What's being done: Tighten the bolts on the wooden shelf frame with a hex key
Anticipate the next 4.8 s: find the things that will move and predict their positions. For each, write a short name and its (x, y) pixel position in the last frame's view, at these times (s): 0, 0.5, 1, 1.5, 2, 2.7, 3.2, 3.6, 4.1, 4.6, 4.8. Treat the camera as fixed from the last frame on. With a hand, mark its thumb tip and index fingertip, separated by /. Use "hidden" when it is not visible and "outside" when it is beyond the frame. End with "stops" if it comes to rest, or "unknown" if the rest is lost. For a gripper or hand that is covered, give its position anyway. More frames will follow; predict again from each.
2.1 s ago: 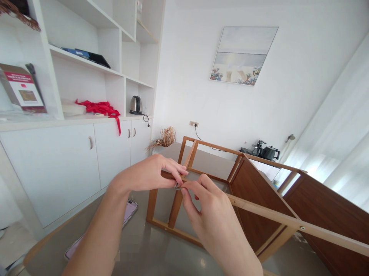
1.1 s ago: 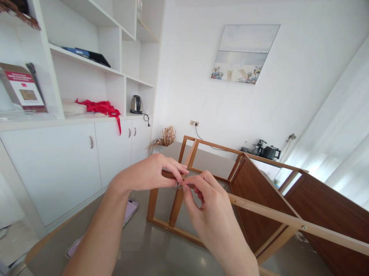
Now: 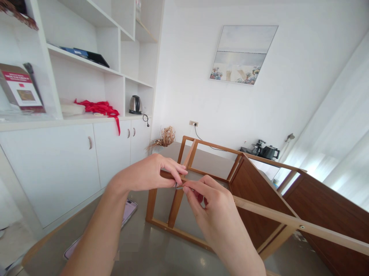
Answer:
right hand: (190, 189)/(182, 196) (190, 189)/(179, 190) (188, 188)/(179, 189) (187, 187)/(178, 183) (187, 189)/(179, 188) (187, 190)/(179, 190) (184, 190)/(177, 188) (188, 187)/(181, 186) (189, 186)/(181, 191) stops

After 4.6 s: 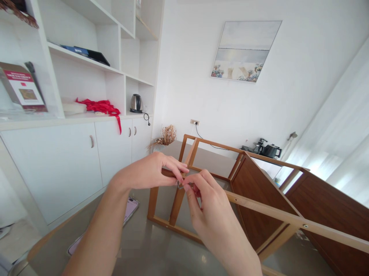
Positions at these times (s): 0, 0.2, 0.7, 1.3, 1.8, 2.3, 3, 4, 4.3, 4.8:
right hand: (190, 185)/(183, 192) (191, 186)/(183, 192) (192, 185)/(184, 191) (188, 185)/(181, 190) (188, 186)/(182, 189) (186, 185)/(180, 188) (193, 190)/(185, 199) (188, 187)/(179, 190) (188, 187)/(180, 185) (188, 188)/(181, 189)

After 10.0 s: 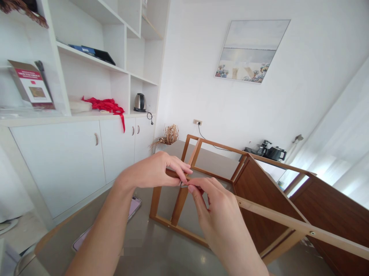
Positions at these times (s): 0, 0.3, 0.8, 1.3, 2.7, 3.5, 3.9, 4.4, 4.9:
small silver hex key: (184, 186) (184, 189) (184, 188) (184, 185) (179, 189) (178, 190) (176, 190) (182, 191) (183, 187)
right hand: (194, 186)/(184, 187) (194, 189)/(184, 189) (195, 189)/(187, 196) (194, 186)/(186, 187) (181, 196)/(178, 208) (180, 199)/(177, 210) (177, 200)/(179, 214) (192, 197)/(185, 204) (194, 194)/(188, 199)

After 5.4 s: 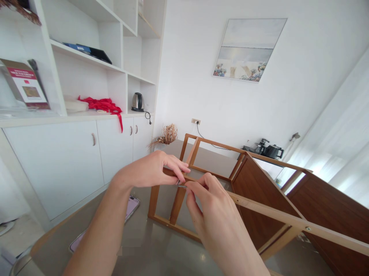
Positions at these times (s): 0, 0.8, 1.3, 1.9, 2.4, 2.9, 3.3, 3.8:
right hand: (191, 191)/(186, 198) (195, 191)/(191, 196) (181, 196)/(177, 206) (176, 193)/(173, 208) (184, 201)/(185, 213) (191, 193)/(188, 205) (192, 191)/(185, 197) (195, 192)/(193, 198)

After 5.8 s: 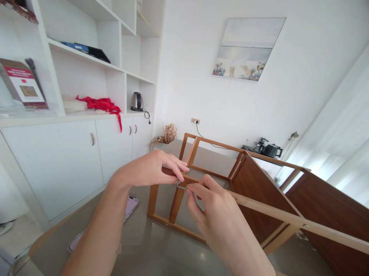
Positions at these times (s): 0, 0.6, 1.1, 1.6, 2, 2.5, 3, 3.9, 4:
left hand: (179, 182)/(185, 184) (180, 182)/(185, 184) (180, 182)/(186, 184) (181, 182)/(186, 184) (180, 182)/(186, 184) (179, 182)/(187, 182) (175, 179)/(188, 176) stops
right hand: (193, 193)/(189, 204) (193, 190)/(189, 198) (191, 188)/(185, 193) (191, 188)/(184, 193) (194, 192)/(190, 196) (185, 195)/(182, 202) (179, 196)/(180, 209) (194, 189)/(183, 188) (194, 189)/(182, 187)

